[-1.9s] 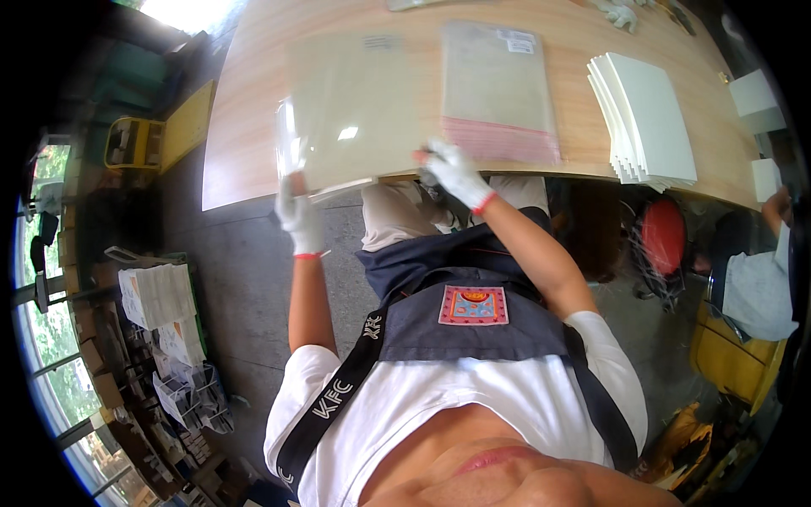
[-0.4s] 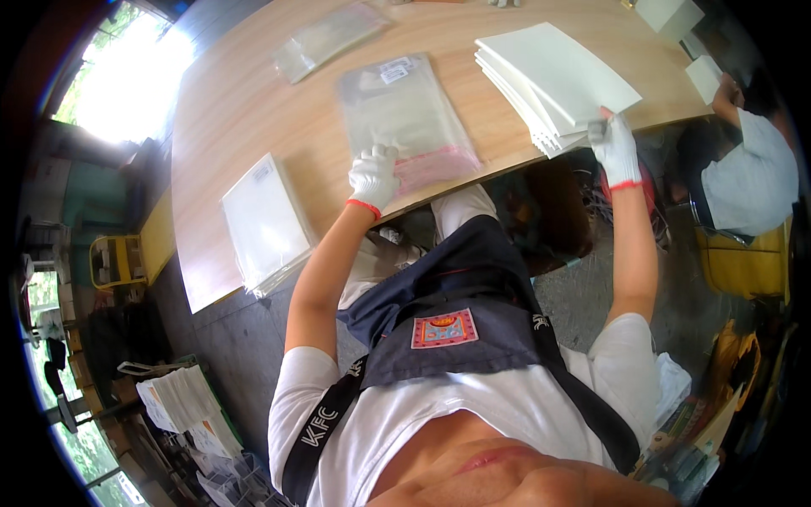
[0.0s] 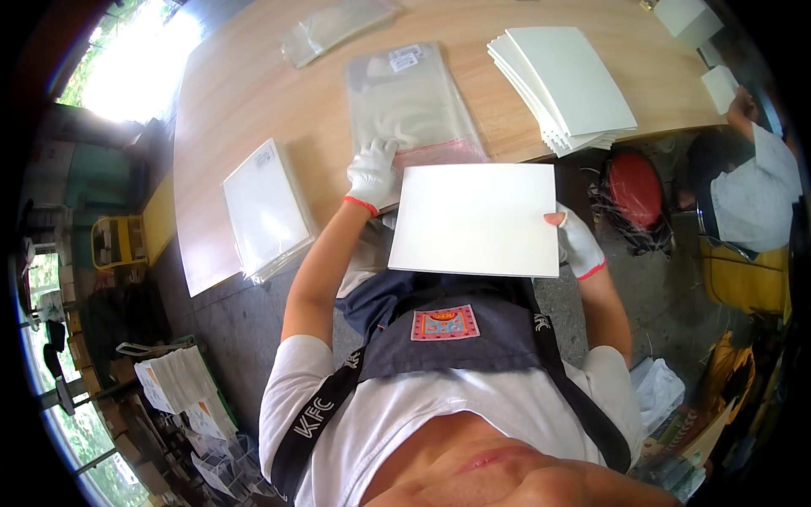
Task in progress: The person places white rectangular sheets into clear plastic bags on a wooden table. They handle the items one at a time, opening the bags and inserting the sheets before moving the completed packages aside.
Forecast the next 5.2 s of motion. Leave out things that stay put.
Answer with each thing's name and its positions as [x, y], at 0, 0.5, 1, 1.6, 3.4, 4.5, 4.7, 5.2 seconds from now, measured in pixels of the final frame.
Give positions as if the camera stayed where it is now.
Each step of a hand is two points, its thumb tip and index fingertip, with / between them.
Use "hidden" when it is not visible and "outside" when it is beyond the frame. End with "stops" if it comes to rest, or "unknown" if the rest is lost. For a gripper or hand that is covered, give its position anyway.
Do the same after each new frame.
white rectangular sheet: [476, 219] [473, 211] [473, 174] [445, 165] [427, 141] [416, 160] [415, 155] [263, 204]
clear plastic bag: [409, 105] [409, 105] [398, 115] [408, 135] [425, 146] [416, 160] [414, 156] [263, 204]
left hand: [391, 164]/[392, 153] [381, 168]/[388, 149] [391, 169]/[403, 156] [421, 202]/[428, 196] [399, 230]/[401, 230] [380, 217]/[384, 219] [378, 209]/[379, 209] [249, 271]/[243, 258]
right hand: [548, 213]/[525, 198] [539, 219]/[522, 202] [515, 217]/[510, 209] [485, 204]/[480, 195] [576, 211]/[573, 214] [488, 180]/[487, 191] [478, 187]/[478, 180] [314, 221]/[325, 222]

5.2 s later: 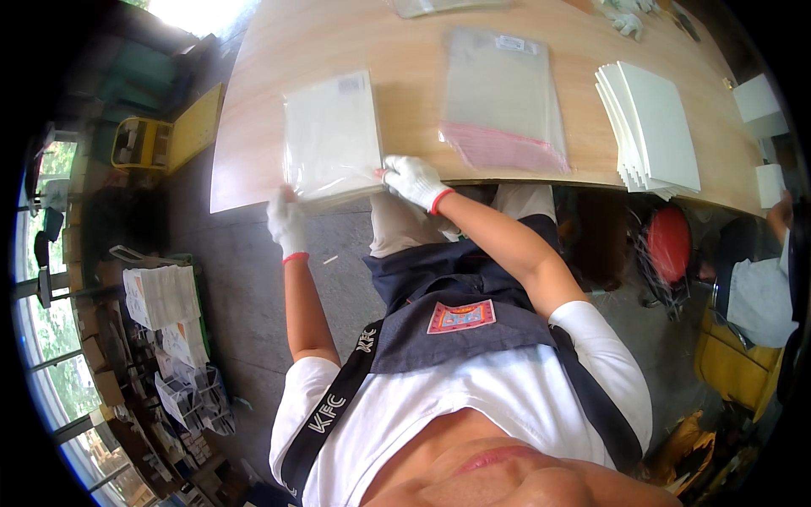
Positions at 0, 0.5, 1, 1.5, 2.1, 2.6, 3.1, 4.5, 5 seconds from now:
white rectangular sheet: [660, 124] [660, 124] [659, 123] [562, 174] [539, 155] [521, 143] [513, 162] [514, 138] [512, 137]
clear plastic bag: [499, 100] [499, 100] [499, 100] [493, 75] [493, 93] [468, 106] [487, 131] [516, 142] [517, 140]
left hand: [288, 201]/[285, 185] [307, 183]/[296, 159] [468, 133]/[478, 115] [455, 113]/[466, 105] [459, 119]/[476, 110] [469, 145]/[475, 137] [481, 215]/[487, 213] [448, 205]/[449, 202] [464, 204]/[470, 199]
right hand: [382, 169]/[390, 174] [639, 175]/[627, 173] [684, 175]/[674, 170] [629, 201]/[615, 185] [573, 198]/[568, 195] [560, 183]/[555, 176] [543, 209]/[539, 201] [597, 260]/[599, 261] [550, 201]/[556, 199]

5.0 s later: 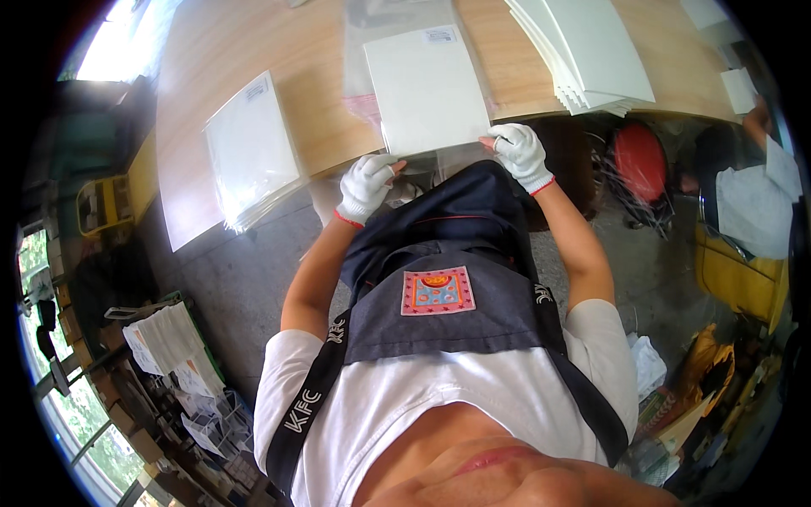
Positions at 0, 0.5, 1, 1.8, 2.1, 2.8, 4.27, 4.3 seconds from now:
white rectangular sheet: [427, 90] [426, 104] [333, 95] [248, 150] stops
clear plastic bag: [427, 93] [425, 104] [330, 96] [248, 150] stops
white rectangular sheet: [602, 47] [602, 47] [602, 47] [602, 47] [593, 40] [473, 142] [430, 79] [430, 79]
clear plastic bag: [399, 16] [399, 16] [399, 16] [399, 16] [399, 16] [404, 42] [430, 83] [430, 83]
left hand: [394, 172]/[397, 166] [374, 157]/[379, 162] [291, 180]/[288, 167] [250, 207]/[234, 196] [379, 125]/[384, 100] [372, 96]/[377, 84] [418, 162]/[424, 164] [414, 162]/[420, 164]
right hand: [486, 145]/[490, 141] [495, 132]/[493, 141] [410, 139]/[410, 141] [616, 95]/[611, 94] [646, 90]/[642, 95] [552, 130]/[535, 122] [474, 141]/[462, 132] [469, 145]/[456, 137]

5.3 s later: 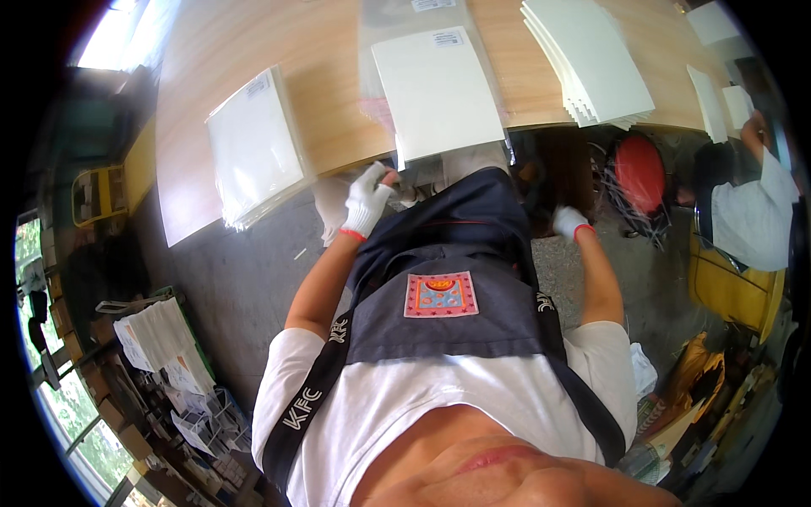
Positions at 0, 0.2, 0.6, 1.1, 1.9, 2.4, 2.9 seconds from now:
white rectangular sheet: [437, 93] [437, 93] [428, 101] [430, 102] [252, 145] stops
clear plastic bag: [437, 96] [434, 96] [429, 103] [430, 102] [252, 145] stops
left hand: [390, 177]/[389, 175] [392, 177]/[394, 169] [397, 171]/[393, 169] [390, 155]/[394, 160] [232, 228]/[225, 217] [375, 178]/[379, 165] [414, 112]/[413, 90]
right hand: [561, 207]/[563, 206] [535, 175]/[537, 166] [490, 143]/[497, 145] [496, 137]/[495, 148] [349, 142]/[353, 150] [626, 114]/[616, 114] [633, 98]/[626, 92]

